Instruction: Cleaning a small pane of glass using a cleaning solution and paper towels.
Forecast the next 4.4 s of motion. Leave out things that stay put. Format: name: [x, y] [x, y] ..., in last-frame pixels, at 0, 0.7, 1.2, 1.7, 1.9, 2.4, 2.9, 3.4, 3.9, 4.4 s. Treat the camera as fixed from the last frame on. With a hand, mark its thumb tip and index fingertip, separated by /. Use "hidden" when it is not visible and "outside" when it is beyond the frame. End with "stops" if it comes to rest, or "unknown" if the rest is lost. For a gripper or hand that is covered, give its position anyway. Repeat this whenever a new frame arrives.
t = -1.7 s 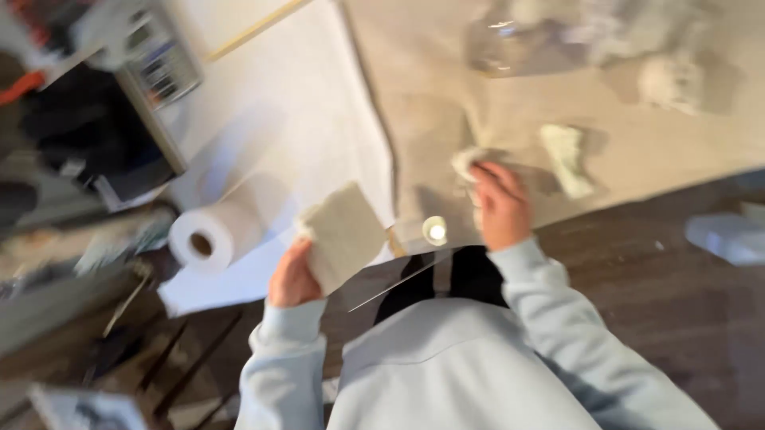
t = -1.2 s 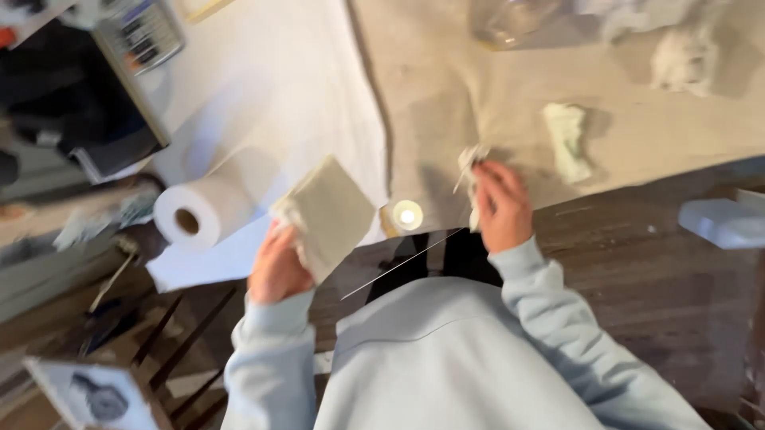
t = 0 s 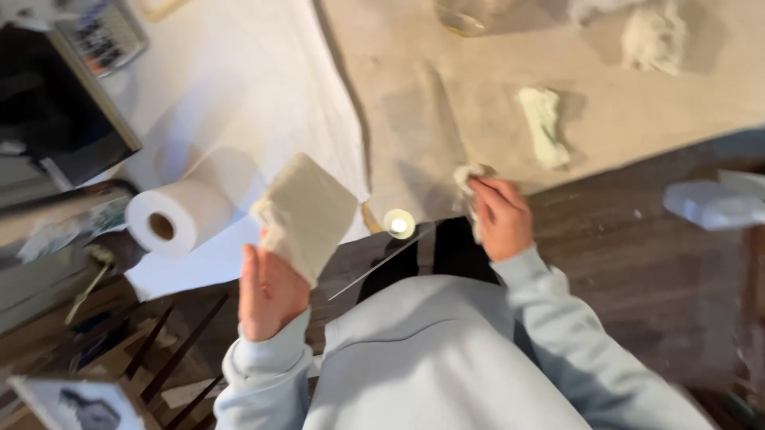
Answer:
clear glass pane: [365, 185] [376, 186] [386, 199] [381, 197] [392, 202] [384, 202] [368, 199] [367, 193] [380, 195] [395, 209]
folded white paper towel: [306, 215] [322, 216] [327, 228] [323, 224] [324, 226] [323, 228] [311, 228] [309, 220] [314, 223] [332, 233]
crumpled white paper towel: [471, 185] [503, 195] [478, 186] [398, 271] [361, 253] [410, 201] [415, 210] [382, 273] [386, 209] [390, 138]
left hand: [244, 247]/[282, 207] [266, 244]/[302, 201] [256, 249]/[306, 208] [249, 247]/[303, 206] [255, 244]/[314, 205] [249, 245]/[305, 207] [241, 253]/[296, 205] [230, 248]/[287, 199] [243, 255]/[303, 204] [241, 253]/[299, 208]
right hand: [473, 183]/[463, 171] [503, 183]/[501, 170] [470, 201]/[464, 188] [419, 244]/[410, 238] [383, 241]/[384, 235] [405, 221]/[397, 221] [411, 222]/[410, 225] [400, 251]/[397, 253] [353, 212]/[356, 194] [380, 155]/[379, 146]

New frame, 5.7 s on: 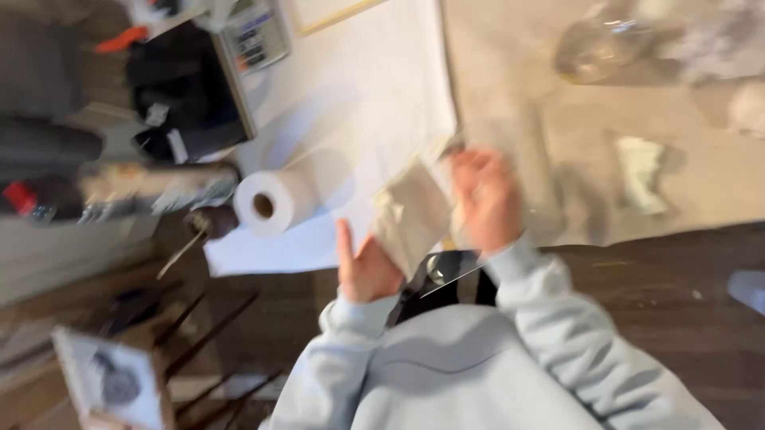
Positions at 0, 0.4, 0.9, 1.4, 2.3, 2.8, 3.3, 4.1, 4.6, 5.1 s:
clear glass pane: [466, 197] [467, 212] [475, 201] [474, 204] [474, 200] [479, 198] [480, 193] [469, 196] [452, 207] [475, 214]
folded white paper towel: [410, 215] [399, 231] [402, 226] [411, 217] [407, 213] [414, 208] [408, 204] [404, 210] [386, 214] [416, 215]
crumpled white paper towel: [445, 155] [397, 139] [415, 127] [489, 126] [455, 180] [452, 206] [421, 237] [571, 272] outside outside
left hand: [342, 222]/[398, 201] [340, 225]/[401, 199] [341, 223]/[397, 202] [334, 229]/[397, 201] [326, 225]/[395, 195] [332, 224]/[403, 194] [329, 219]/[401, 187] [356, 218]/[379, 197] [365, 230]/[358, 214] [398, 212]/[388, 197]
right hand: [442, 167]/[436, 152] [420, 169]/[408, 154] [425, 158]/[416, 146] [477, 168]/[467, 146] [476, 196]/[467, 178] [491, 223]/[484, 206] [457, 244]/[449, 238] [598, 292]/[592, 279] outside outside

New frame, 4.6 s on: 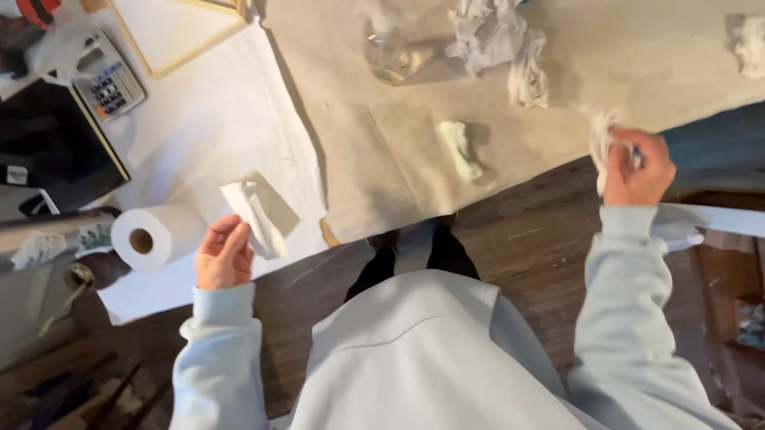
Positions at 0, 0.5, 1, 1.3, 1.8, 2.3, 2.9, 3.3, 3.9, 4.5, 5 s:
clear glass pane: [320, 197] [331, 196] [389, 220] [375, 222] [338, 220] [314, 223] [306, 222] [327, 205] [332, 204] [317, 206] [250, 369]
folded white paper towel: [259, 215] [277, 208] [340, 219] [374, 219] [336, 221] [339, 209] [309, 244] [313, 230] [300, 212] [287, 222] [230, 421]
crumpled white paper towel: [602, 143] [631, 82] stops
blue Cif spray bottle: hidden outside outside outside outside outside outside outside outside outside [451, 148]
left hand: [240, 233]/[233, 221] [254, 207]/[249, 198] [320, 221]/[336, 203] [378, 231]/[381, 234] [335, 244]/[341, 236] [285, 236]/[280, 184] [288, 225]/[310, 200] [277, 221]/[296, 190] [295, 221]/[311, 205] [261, 233]/[267, 238] outside
right hand: [616, 152]/[613, 136] [628, 135]/[634, 116] [616, 156]/[613, 138] [520, 203]/[520, 163] [383, 203]/[380, 167] [343, 228]/[344, 195] [314, 263]/[293, 233] [333, 258]/[317, 244] [360, 251]/[349, 244] outside [418, 211]/[403, 204]

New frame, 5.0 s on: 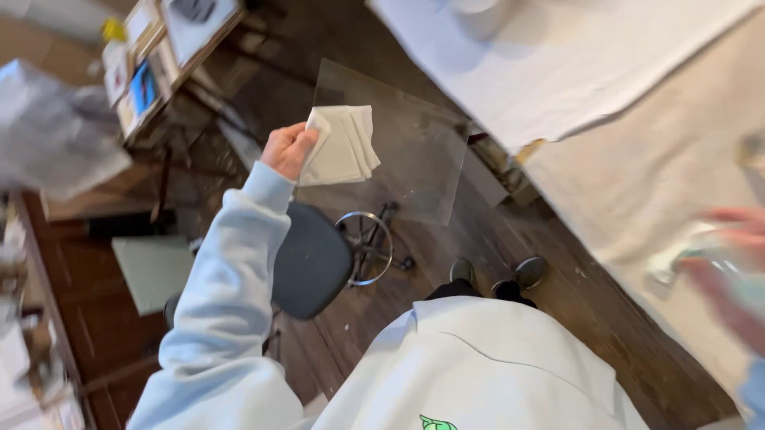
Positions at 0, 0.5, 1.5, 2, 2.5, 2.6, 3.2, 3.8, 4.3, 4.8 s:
clear glass pane: [385, 141] [316, 163] [312, 153] [437, 164] [571, 161] [568, 155] [616, 130] [588, 141] [593, 150] [600, 131]
folded white paper towel: [337, 145] [270, 170] [270, 159] [396, 140] [522, 133] [526, 130] [571, 107] [556, 114] [561, 125] [558, 108]
pale green paper towel wad: [675, 257] [675, 257] [675, 257] [675, 257] [675, 257] [675, 257] [697, 232] [714, 164] outside [697, 170]
blue Cif spray bottle: [723, 263] [451, 232] [590, 297] outside outside outside outside hidden hidden hidden
left hand: [320, 133]/[326, 144] [252, 163]/[260, 171] [233, 153]/[244, 145] [367, 130]/[375, 119] [504, 112]/[508, 110] [513, 106]/[518, 106] [554, 72]/[561, 93] [535, 91]/[552, 96] [532, 103]/[553, 97] [530, 97]/[554, 96]
right hand: [647, 254]/[645, 236] [407, 225]/[409, 218] [558, 296]/[552, 292] outside outside outside [690, 240]/[721, 233] [706, 172]/[731, 159] [574, 20]/outside [680, 180]/[706, 165]

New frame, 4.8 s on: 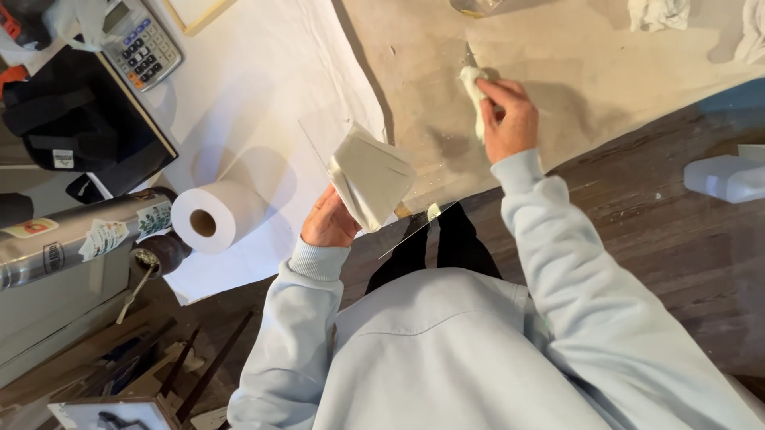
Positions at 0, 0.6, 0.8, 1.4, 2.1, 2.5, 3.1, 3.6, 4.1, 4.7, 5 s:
clear glass pane: [406, 146] [412, 142] [418, 144] [425, 136] [422, 142] [418, 129] [416, 147] [407, 152] [423, 156] [436, 137] [434, 146]
folded white paper towel: [371, 176] [376, 175] [381, 171] [390, 170] [384, 173] [365, 165] [383, 180] [372, 188] [387, 172] [398, 166] [396, 165]
pale green paper towel wad: [475, 93] [507, 127] [496, 133] [524, 144] [447, 166] [371, 143] [457, 66] [451, 59] [235, 193] [583, 90] [583, 90]
left hand: [351, 201]/[359, 174] [349, 195]/[362, 172] [346, 187]/[357, 164] [351, 184]/[366, 165] [350, 188]/[364, 166] [350, 188]/[363, 168] [346, 193]/[360, 173] [336, 201]/[348, 181] [342, 191]/[351, 176] [359, 180]/[369, 156] [363, 176]/[376, 170]
right hand: [479, 105]/[472, 83] [505, 133]/[504, 114] [498, 142]/[495, 122] [532, 153]/[531, 136] [468, 179]/[470, 187] [380, 168]/[367, 152] [461, 77]/[453, 58] [457, 71]/[454, 59] [290, 203]/[271, 184] [503, 141]/[519, 102] [393, 181]/[415, 156]

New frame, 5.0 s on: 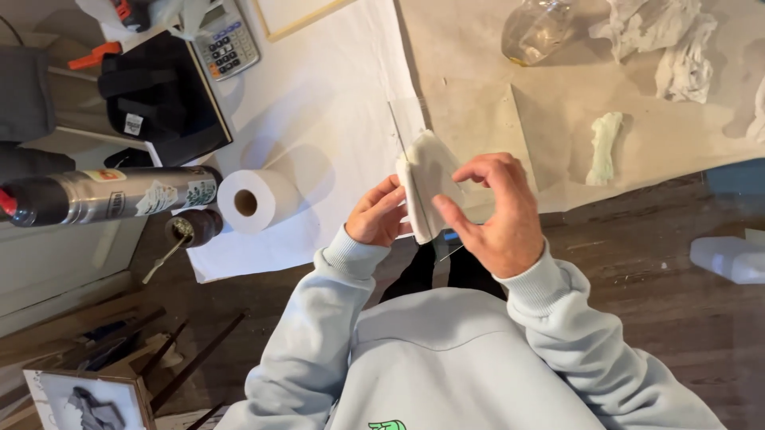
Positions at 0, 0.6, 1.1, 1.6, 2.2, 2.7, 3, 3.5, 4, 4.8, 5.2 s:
clear glass pane: [466, 173] [450, 177] [462, 181] [482, 174] [447, 175] [458, 157] [461, 157] [454, 164] [459, 164] [468, 167] [470, 171]
folded white paper towel: [428, 185] [415, 188] [411, 181] [439, 174] [416, 184] [416, 176] [416, 177] [432, 165] [412, 182] [433, 170] [436, 178]
crumpled white paper towel: [685, 66] [685, 66] [685, 66] [685, 66] [709, 75] [527, 91] [522, 89] [317, 137] [449, 91] [436, 263] [355, 210]
left hand: [397, 190]/[410, 186] [356, 167]/[406, 173] [304, 314]/[303, 292] [403, 198]/[416, 172] [361, 200]/[395, 188] [362, 193]/[390, 181] [362, 189]/[396, 174] [335, 190]/[387, 170] [371, 185]/[393, 174] [352, 160]/[419, 158] [327, 175]/[404, 167]
right hand: [431, 196]/[455, 177] [409, 202]/[438, 179] [433, 210]/[455, 177] [457, 200]/[485, 162] [704, 92]/[728, 60] [527, 111]/[527, 83] [521, 106]/[518, 86] [349, 171]/[347, 141] [451, 128]/[442, 112] [466, 297]/[446, 276] [365, 241]/[352, 219]

